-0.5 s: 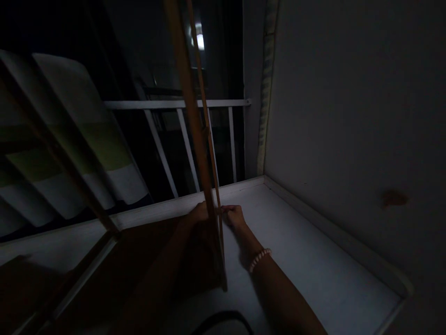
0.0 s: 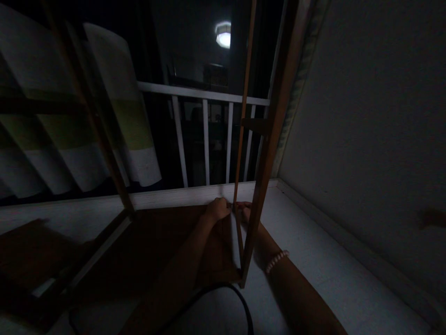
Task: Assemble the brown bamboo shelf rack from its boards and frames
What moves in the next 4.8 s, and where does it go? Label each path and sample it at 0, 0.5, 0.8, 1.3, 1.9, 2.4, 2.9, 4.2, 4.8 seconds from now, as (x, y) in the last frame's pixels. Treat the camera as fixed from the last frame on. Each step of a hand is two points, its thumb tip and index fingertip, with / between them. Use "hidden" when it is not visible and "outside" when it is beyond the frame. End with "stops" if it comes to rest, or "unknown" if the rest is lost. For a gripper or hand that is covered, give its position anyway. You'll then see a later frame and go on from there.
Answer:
brown bamboo shelf rack: (181, 177) (183, 176) (193, 178) (192, 180) (189, 179) (189, 180) (191, 179) (178, 209) (176, 222)
left hand: (231, 209)/(227, 208) (230, 209)/(225, 207) (233, 209)/(228, 210) (234, 209)/(229, 211) (234, 209)/(231, 210) (233, 208)/(232, 209) (234, 209)/(231, 210) (225, 216)/(227, 213) (218, 233)/(222, 225)

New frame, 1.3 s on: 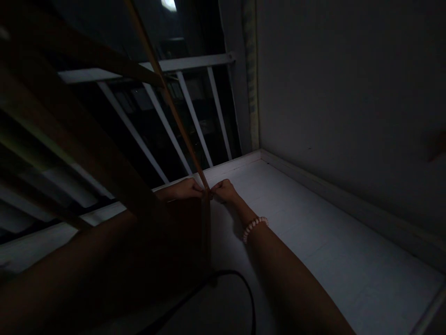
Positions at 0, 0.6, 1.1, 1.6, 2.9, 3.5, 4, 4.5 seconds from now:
brown bamboo shelf rack: (139, 181) (137, 180) (140, 181) (142, 180) (140, 217) (137, 233) (128, 234) (100, 145)
left hand: (206, 199)/(203, 202) (207, 198)/(207, 200) (206, 198)/(208, 199) (208, 198)/(207, 200) (198, 209)/(202, 205) (186, 232)/(195, 220) (187, 233)/(194, 220) (184, 236)/(193, 220)

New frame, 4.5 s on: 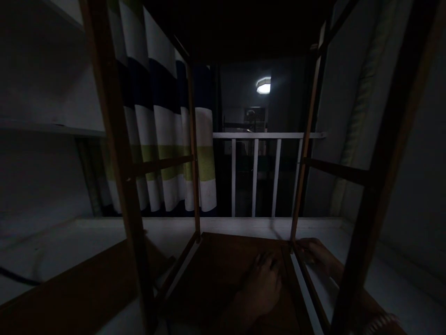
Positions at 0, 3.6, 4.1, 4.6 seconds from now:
brown bamboo shelf rack: (237, 177) hidden (249, 237) (249, 238)
right hand: (297, 244)/(299, 251) (298, 249)/(293, 245) stops

